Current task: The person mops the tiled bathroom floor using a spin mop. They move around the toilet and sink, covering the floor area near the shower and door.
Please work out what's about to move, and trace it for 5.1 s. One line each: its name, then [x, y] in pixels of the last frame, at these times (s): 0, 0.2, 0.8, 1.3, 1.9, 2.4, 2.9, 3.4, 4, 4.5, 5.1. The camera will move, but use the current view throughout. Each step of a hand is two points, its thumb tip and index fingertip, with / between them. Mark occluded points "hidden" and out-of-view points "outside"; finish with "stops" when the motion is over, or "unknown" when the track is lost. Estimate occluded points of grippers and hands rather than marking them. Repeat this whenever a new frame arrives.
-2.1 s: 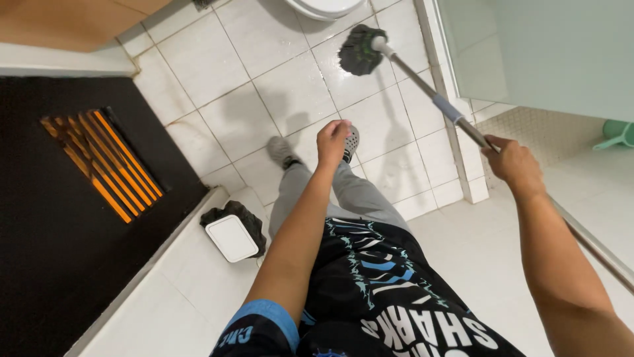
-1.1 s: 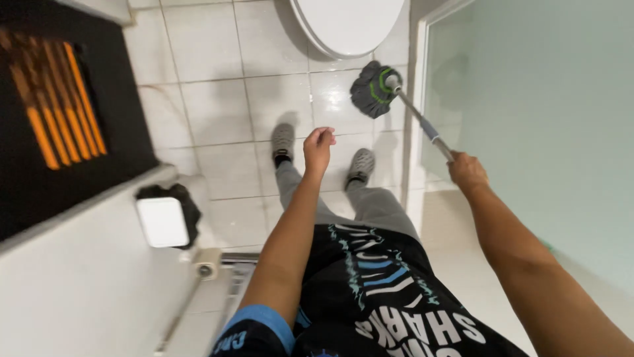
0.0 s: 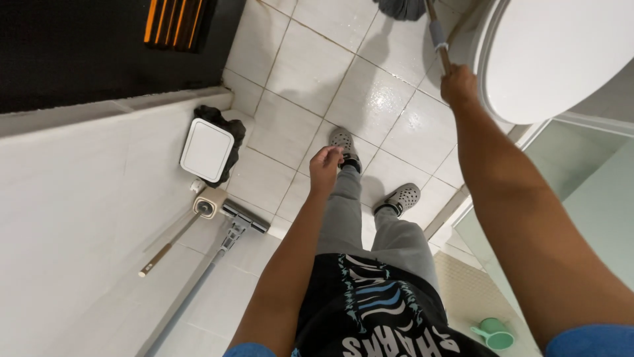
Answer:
spin mop with gray-green head and metal handle: [437, 35] [438, 36] [456, 158] [410, 200] [355, 73] [342, 101] [279, 146] [327, 92] [436, 106] [413, 149] [433, 39]
left hand: [337, 150]/[343, 151] [341, 148]/[344, 149] [360, 188]/[362, 183] [368, 202]/[371, 198] [271, 162]/[277, 162] [275, 149]/[279, 148] [263, 155]/[266, 151] [267, 158]/[270, 153] [331, 135]/[335, 131] [346, 123]/[351, 120] [319, 69]/[318, 76]
right hand: [446, 76]/[445, 75] [458, 82]/[450, 84] [476, 216]/[483, 201] [435, 242]/[435, 228] [366, 113]/[373, 109] [350, 157]/[361, 144] [300, 188]/[304, 176] [344, 133]/[350, 124] [427, 160]/[439, 150] [403, 203]/[411, 197] [414, 85]/[409, 88]

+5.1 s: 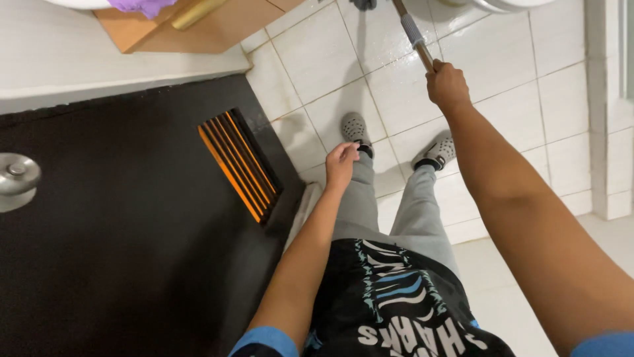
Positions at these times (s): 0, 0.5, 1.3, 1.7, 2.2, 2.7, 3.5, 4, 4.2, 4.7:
spin mop with gray-green head and metal handle: [411, 30] [446, 128] [429, 139] [385, 58] [434, 134] [472, 187] [423, 61] [486, 168] [510, 206] [476, 143]
left hand: [355, 145]/[358, 147] [391, 159]/[389, 157] [386, 175]/[387, 172] [351, 164]/[357, 164] [392, 186]/[392, 184] [420, 201]/[423, 200] [387, 157]/[388, 155] [437, 205]/[439, 204] [459, 217]/[460, 215] [423, 175]/[425, 173]
right hand: [433, 74]/[432, 77] [465, 178]/[469, 166] [450, 178]/[449, 165] [408, 95]/[413, 89] [459, 172]/[459, 158] [496, 228]/[497, 214] [446, 103]/[447, 92] [508, 208]/[507, 196] [530, 250]/[531, 235] [496, 185]/[496, 172]

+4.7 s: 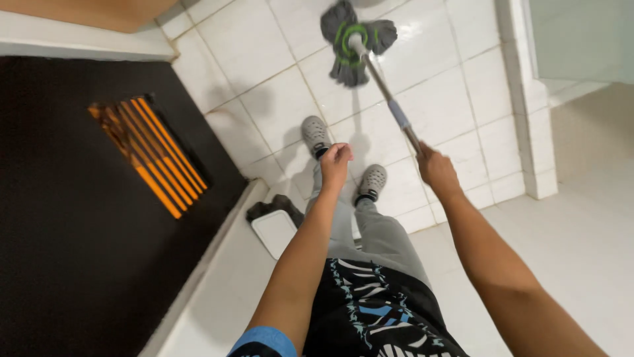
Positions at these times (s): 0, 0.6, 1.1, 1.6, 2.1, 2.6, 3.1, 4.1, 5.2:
spin mop with gray-green head and metal handle: [398, 113] [355, 31] [424, 155] [464, 181] [497, 28] [505, 84] [492, 182] outside [513, 73]
left hand: [348, 149]/[351, 147] [305, 130]/[308, 129] [391, 189]/[390, 191] [428, 188]/[429, 187] [430, 98]/[431, 100] [441, 125]/[444, 125] [467, 181]/[469, 182] [464, 72]/[466, 78] [482, 116]/[483, 116]
right hand: [419, 154]/[420, 143] [364, 63]/[371, 51] [437, 187]/[438, 173] [465, 213]/[468, 202] [491, 64]/[493, 54] [507, 123]/[507, 111] [501, 217]/[498, 205] [516, 22]/[516, 16] [520, 103]/[516, 91]

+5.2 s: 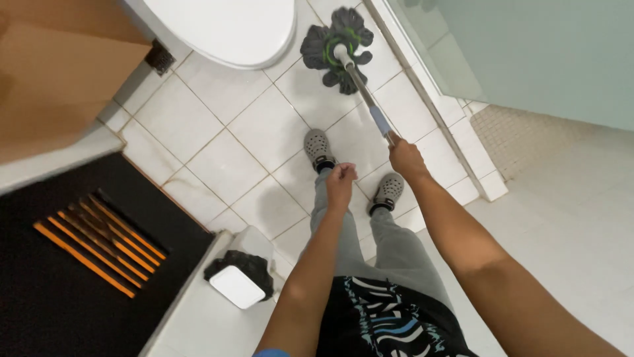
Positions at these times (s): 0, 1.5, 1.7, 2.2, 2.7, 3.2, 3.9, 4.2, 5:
spin mop with gray-green head and metal handle: [379, 120] [415, 170] [388, 120] [354, 62] [373, 167] [418, 233] [366, 112] [346, 94] [339, 229]
left hand: [352, 169]/[355, 168] [376, 198]/[379, 196] [354, 175]/[356, 173] [304, 163]/[307, 162] [321, 222]/[326, 220] [335, 216]/[338, 216] [297, 158]/[302, 159] [285, 141]/[291, 146] [312, 209]/[314, 206]
right hand: [391, 146]/[390, 133] [423, 197]/[423, 184] [396, 145]/[397, 134] [361, 90]/[364, 79] [376, 193]/[380, 180] [418, 261]/[424, 248] [368, 140]/[372, 130] [345, 120]/[350, 113] [328, 252]/[333, 258]

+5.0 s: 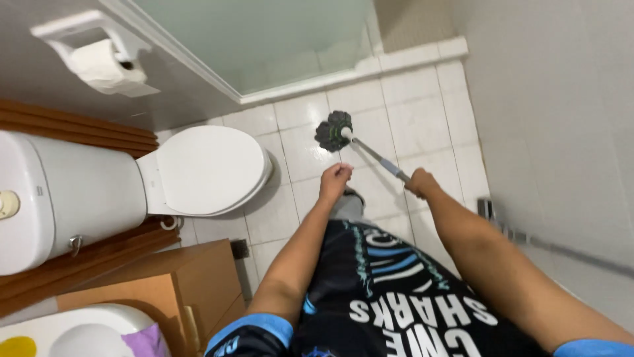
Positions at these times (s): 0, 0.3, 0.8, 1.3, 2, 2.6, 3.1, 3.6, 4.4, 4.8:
spin mop with gray-green head and metal handle: [390, 168] [407, 193] [408, 202] [380, 210] [398, 249] [434, 200] [466, 133] [480, 108] [478, 248] [469, 225]
left hand: [351, 169]/[352, 169] [370, 187]/[370, 187] [354, 160]/[357, 160] [354, 151]/[358, 154] [381, 177]/[385, 180] [421, 127]/[423, 130] [441, 78]/[440, 82] [443, 81]/[443, 87] [437, 210]/[440, 213] [434, 179]/[437, 181]
right hand: [405, 184]/[415, 185] [419, 212]/[430, 212] [412, 225]/[416, 229] [371, 234]/[377, 234] [383, 265]/[387, 268] [425, 217]/[423, 219] [459, 149]/[459, 153] [475, 126]/[475, 130] [468, 266]/[471, 267] [465, 249]/[468, 246]

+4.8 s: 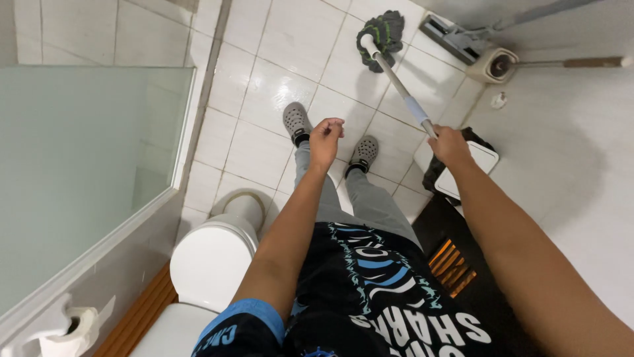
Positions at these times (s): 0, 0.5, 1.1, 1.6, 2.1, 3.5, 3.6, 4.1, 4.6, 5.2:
spin mop with gray-green head and metal handle: [416, 110] [317, 41] [314, 44] [380, 149] [367, 145] [318, 137] [330, 165] [348, 221] [343, 139] [339, 112]
left hand: [339, 125]/[344, 122] [264, 98]/[268, 94] [265, 116]/[270, 112] [339, 172]/[343, 168] [319, 164]/[322, 159] [266, 174]/[271, 172] [277, 190]/[281, 188] [281, 175]/[287, 174] [267, 126]/[273, 126] [275, 117]/[279, 119]
right hand: [430, 139]/[433, 127] [332, 69]/[337, 62] [331, 74]/[334, 63] [390, 176]/[394, 164] [381, 171]/[382, 158] [322, 164]/[329, 154] [332, 192]/[339, 183] [345, 246]/[352, 238] [339, 160]/[345, 154] [325, 133]/[334, 130]

